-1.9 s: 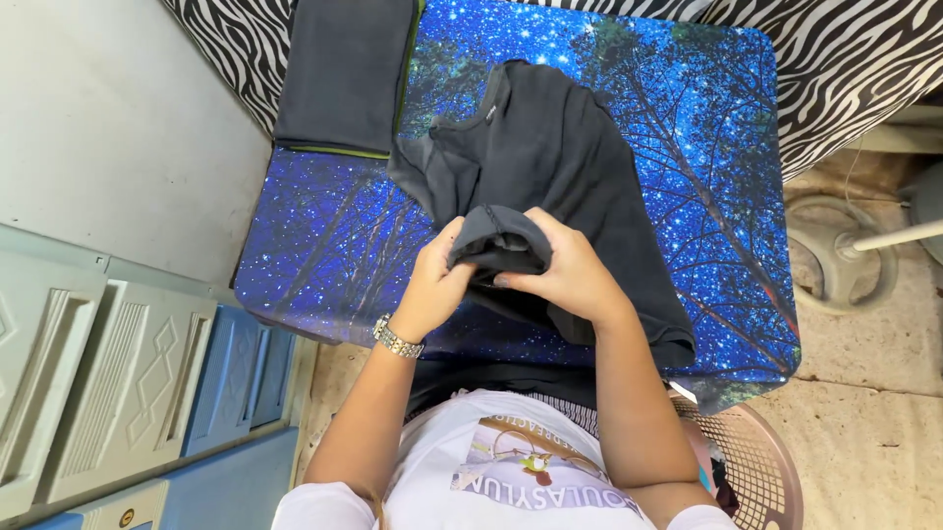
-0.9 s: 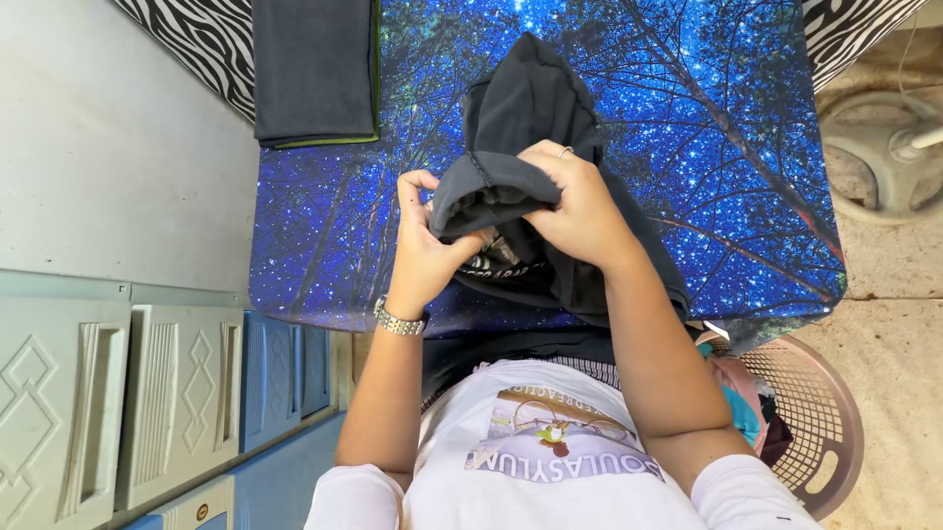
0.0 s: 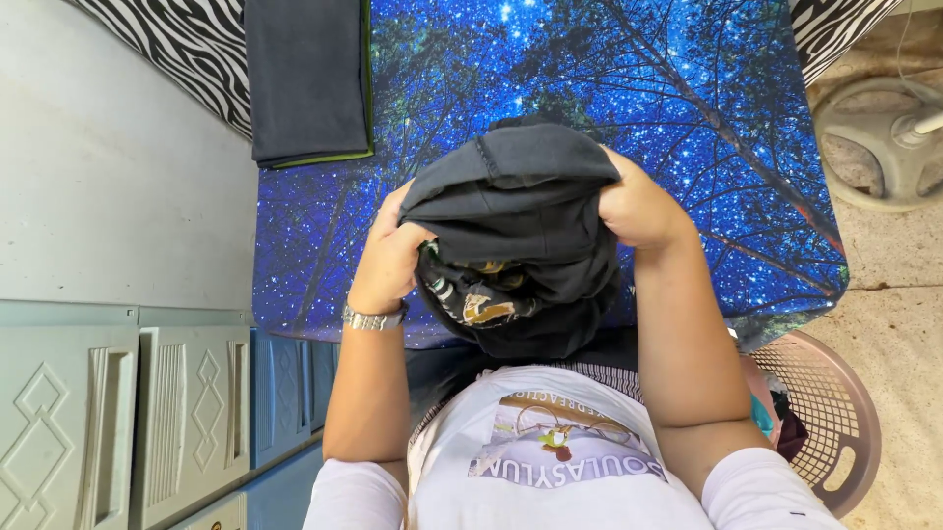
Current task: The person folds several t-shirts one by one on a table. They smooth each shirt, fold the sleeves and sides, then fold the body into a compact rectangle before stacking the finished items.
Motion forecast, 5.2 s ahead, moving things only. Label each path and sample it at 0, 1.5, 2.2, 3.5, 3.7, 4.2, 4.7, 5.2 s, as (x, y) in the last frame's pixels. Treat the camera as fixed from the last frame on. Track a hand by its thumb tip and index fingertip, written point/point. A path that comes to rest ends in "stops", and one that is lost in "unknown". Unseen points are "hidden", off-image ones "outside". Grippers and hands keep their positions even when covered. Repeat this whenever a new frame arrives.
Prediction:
black Dubai print t-shirt: (516, 236) (502, 234) (510, 234) (513, 190) (517, 192) (523, 191) (496, 242) (486, 225)
left hand: (447, 220)/(456, 168) (453, 201)/(462, 180) (502, 248)/(487, 192) (442, 167)/(441, 154) (455, 200)/(429, 174) (442, 189)/(438, 182) (449, 208)/(474, 193) (446, 211)/(469, 186)
right hand: (567, 197)/(546, 158) (522, 158)/(522, 188) (544, 179)/(552, 200) (535, 172)/(527, 149) (543, 162)/(535, 149) (576, 127)/(580, 96) (530, 207)/(530, 188) (501, 247)/(498, 242)

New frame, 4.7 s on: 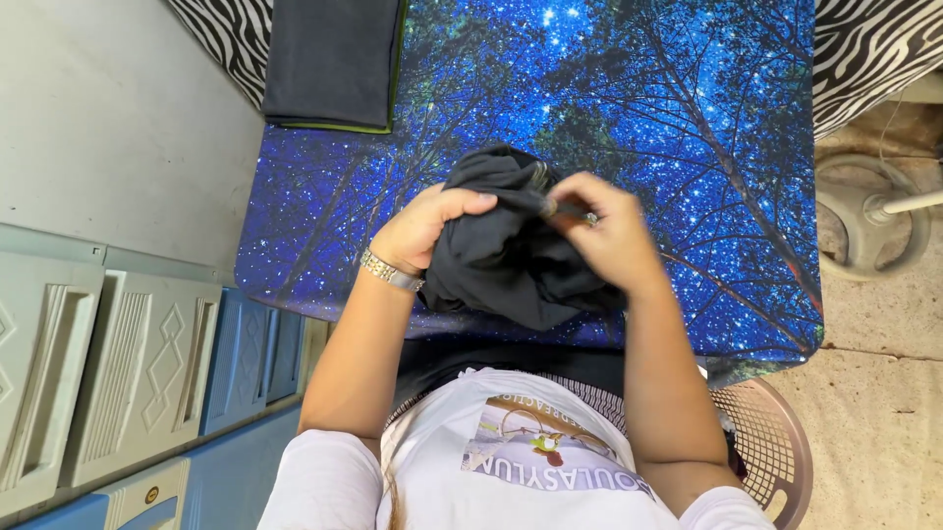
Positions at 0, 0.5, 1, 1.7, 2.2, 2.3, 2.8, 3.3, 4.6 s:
black Dubai print t-shirt: (516, 243) (511, 224) (526, 227) (484, 231) (555, 238) (532, 194) (491, 105) (526, 153) (539, 149)
left hand: (477, 200)/(502, 189) (479, 203)/(503, 182) (550, 301)/(538, 295) (454, 195)/(453, 168) (302, 132)/(290, 108) (313, 59)/(298, 51) (555, 289)/(540, 248) (486, 266)/(495, 249) (317, 234)/(316, 222)
right hand: (556, 214)/(561, 195) (520, 249)/(515, 243) (515, 220)/(500, 207) (554, 229)/(540, 232) outside (918, 18)/(905, 50) outside (605, 255)/(612, 225) (708, 299)/(703, 295)

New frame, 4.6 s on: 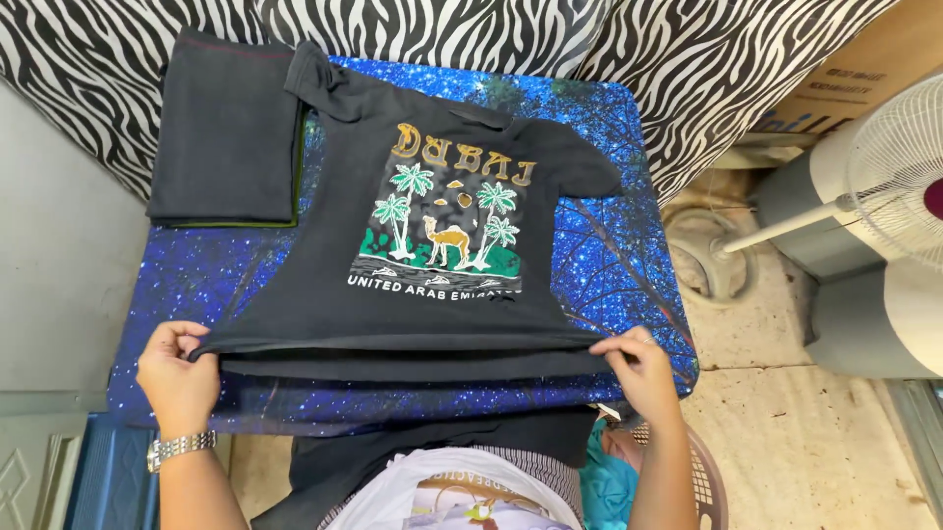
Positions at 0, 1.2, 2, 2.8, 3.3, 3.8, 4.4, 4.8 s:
black Dubai print t-shirt: (439, 236) (465, 244) (459, 313) (444, 139) (428, 205) (450, 212) stops
left hand: (215, 347)/(213, 334) (442, 390)/(453, 356) (235, 265)/(215, 248) (160, 239)/(165, 206) (255, 409)/(270, 368) (305, 317)/(302, 300) (267, 266)/(278, 263) (274, 295)/(259, 281)
right hand: (605, 349)/(600, 346) (455, 374)/(450, 362) (774, 233)/(770, 221) (715, 177)/(708, 171) (646, 282)/(643, 282) (630, 289)/(632, 275) (399, 421)/(362, 404) (396, 423)/(363, 411)

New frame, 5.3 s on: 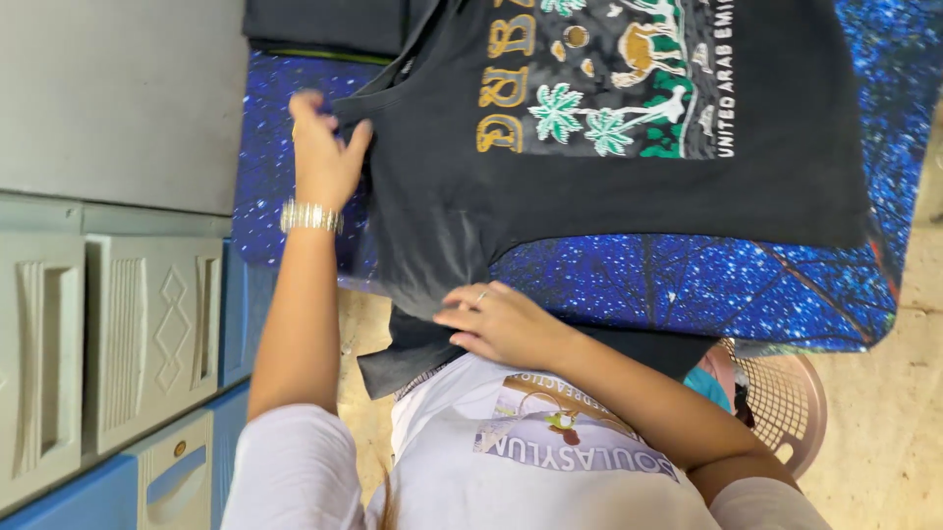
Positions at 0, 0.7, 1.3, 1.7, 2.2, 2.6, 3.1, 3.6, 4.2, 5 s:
black Dubai print t-shirt: (604, 81) (623, 82) (637, 71) (618, 89) (640, 66) (641, 93) (652, 71) (672, 57) (658, 75) (660, 89)
left hand: (366, 128)/(318, 96) (369, 193)/(361, 196) (394, 149)/(351, 105) outside outside outside outside outside (366, 175)/(357, 181) (469, 181)/(465, 159)
right hand: (454, 344)/(438, 320) (890, 228)/(892, 236) (862, 187)/(896, 186) outside outside outside (782, 94)/(830, 52) (834, 244)/(880, 249) (882, 268)/(896, 278) (723, 190)/(783, 154)

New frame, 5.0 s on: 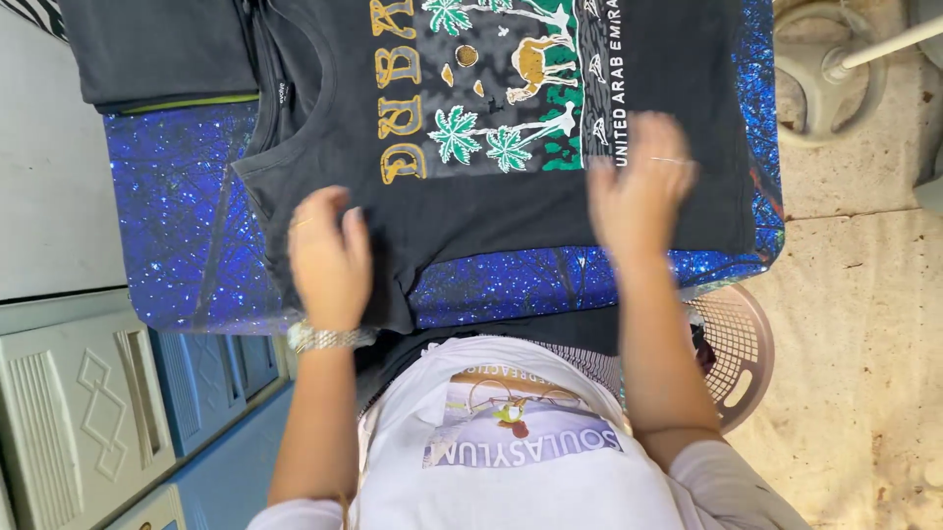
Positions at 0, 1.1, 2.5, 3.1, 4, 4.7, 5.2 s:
black Dubai print t-shirt: (508, 88) (510, 103) (526, 72) (534, 88) (499, 77) (520, 57) (503, 70)
left hand: (353, 218)/(340, 199) (466, 108)/(439, 57) outside (481, 23)/outside outside (737, 28)/(734, 26) outside
right hand: (600, 166)/(641, 122) (490, 106)/(499, 53) outside (700, 81)/(747, 36) (738, 210)/(749, 221) (787, 175)/(808, 172) (771, 174)/(769, 188)

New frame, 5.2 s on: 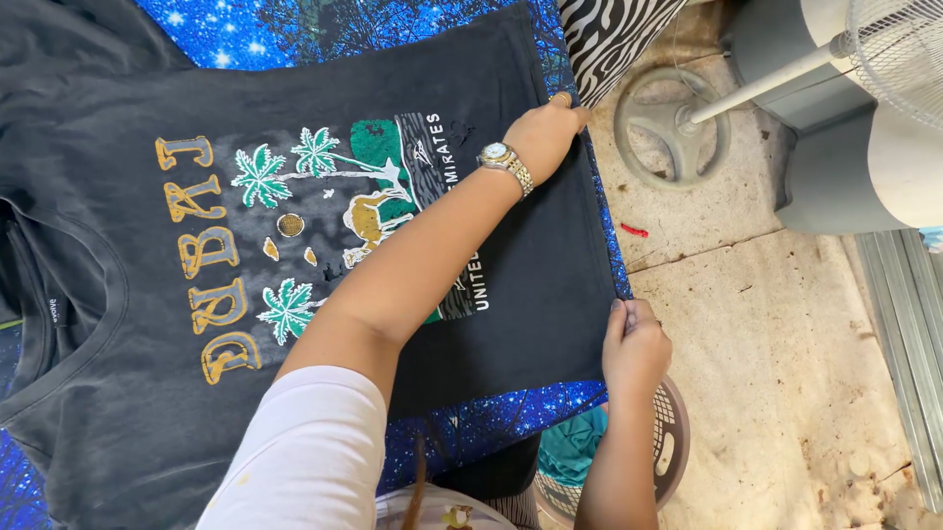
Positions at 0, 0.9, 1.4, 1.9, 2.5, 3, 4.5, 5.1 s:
black Dubai print t-shirt: (317, 233) (318, 243) (319, 252) (319, 256) (268, 288) (222, 307) (166, 339) (223, 256)
left hand: (568, 129)/(583, 122) (530, 58)/(519, 24) (535, 181)/(519, 122) (289, 383)/(216, 345) (252, 418)/(179, 393) outside outside outside
right hand: (617, 307)/(619, 319) (525, 322)/(552, 278) (520, 320)/(548, 274) (532, 310)/(557, 266) (273, 445)/(247, 395) outside outside outside

